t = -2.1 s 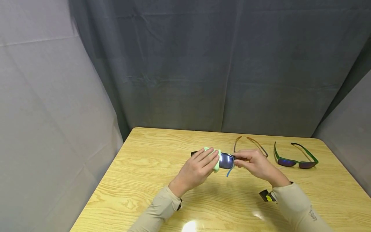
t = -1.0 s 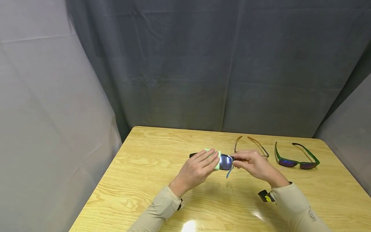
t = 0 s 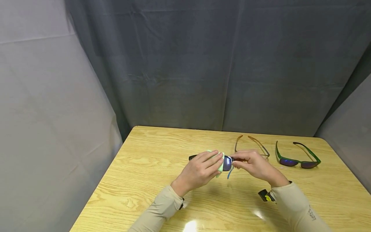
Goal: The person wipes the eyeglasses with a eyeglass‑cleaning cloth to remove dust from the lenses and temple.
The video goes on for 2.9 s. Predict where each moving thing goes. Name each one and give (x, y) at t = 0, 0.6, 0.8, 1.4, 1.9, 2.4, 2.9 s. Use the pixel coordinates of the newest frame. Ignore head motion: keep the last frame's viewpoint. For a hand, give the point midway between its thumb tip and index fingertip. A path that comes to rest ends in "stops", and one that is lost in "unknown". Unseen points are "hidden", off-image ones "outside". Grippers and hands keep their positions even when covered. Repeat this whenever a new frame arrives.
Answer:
blue-framed sunglasses: (212, 161) (211, 162) (211, 162) (210, 161) (210, 159) (216, 151) (217, 155)
light green cleaning cloth: (218, 161) (220, 161) (220, 161) (221, 162) (218, 166) (198, 159) (189, 150)
left hand: (227, 164) (229, 165) (230, 165) (229, 167) (227, 170) (205, 152) (192, 142)
right hand: (234, 161) (232, 160) (232, 161) (232, 161) (234, 159) (240, 154) (242, 156)

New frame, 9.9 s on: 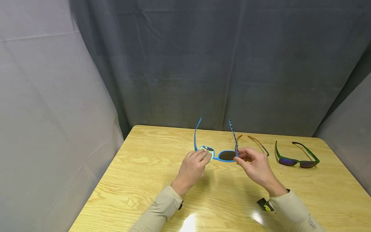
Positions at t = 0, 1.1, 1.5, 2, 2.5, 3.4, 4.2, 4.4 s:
light green cleaning cloth: (206, 153) (205, 150) (206, 151) (209, 154) (217, 157) (220, 157) stops
left hand: (212, 156) (213, 154) (215, 154) (215, 157) (220, 158) (225, 160) (228, 163) (228, 163)

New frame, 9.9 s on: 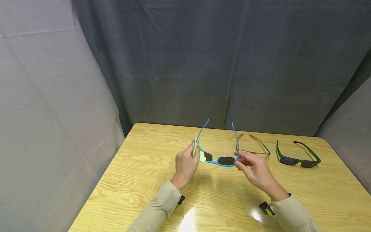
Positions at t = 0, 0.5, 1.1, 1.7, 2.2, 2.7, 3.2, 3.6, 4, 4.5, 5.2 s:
blue-framed sunglasses: (215, 160) (213, 163) (211, 168) (210, 169) (210, 170) (211, 172) (213, 177) (220, 176) (231, 177) stops
light green cleaning cloth: (199, 151) (196, 150) (193, 145) (192, 144) (192, 143) (192, 141) (188, 139) (187, 137) (199, 142) (209, 148) (218, 154)
left hand: (202, 143) (199, 142) (197, 138) (196, 137) (196, 137) (195, 135) (192, 132) (191, 131) (204, 139) (214, 148) (225, 157)
right hand: (239, 158) (235, 159) (233, 162) (231, 163) (231, 164) (231, 165) (231, 168) (236, 164) (237, 160) (237, 159) (232, 160)

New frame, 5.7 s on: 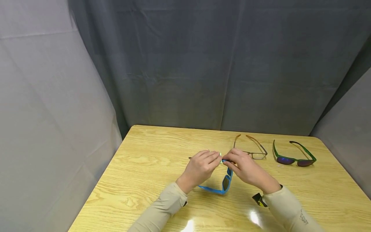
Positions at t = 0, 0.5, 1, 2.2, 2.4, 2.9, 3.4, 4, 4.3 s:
blue-framed sunglasses: (228, 178) (228, 178) (228, 179) (230, 179) (229, 179) (229, 178) (228, 179) (230, 182) (229, 185)
light green cleaning cloth: (218, 157) (218, 158) (218, 157) (215, 158) (213, 157) (209, 156) (204, 154) (201, 154) (200, 155)
left hand: (224, 157) (225, 157) (223, 157) (219, 157) (218, 156) (214, 154) (208, 152) (206, 152) (204, 153)
right hand: (227, 162) (228, 162) (229, 163) (231, 163) (232, 163) (233, 162) stops

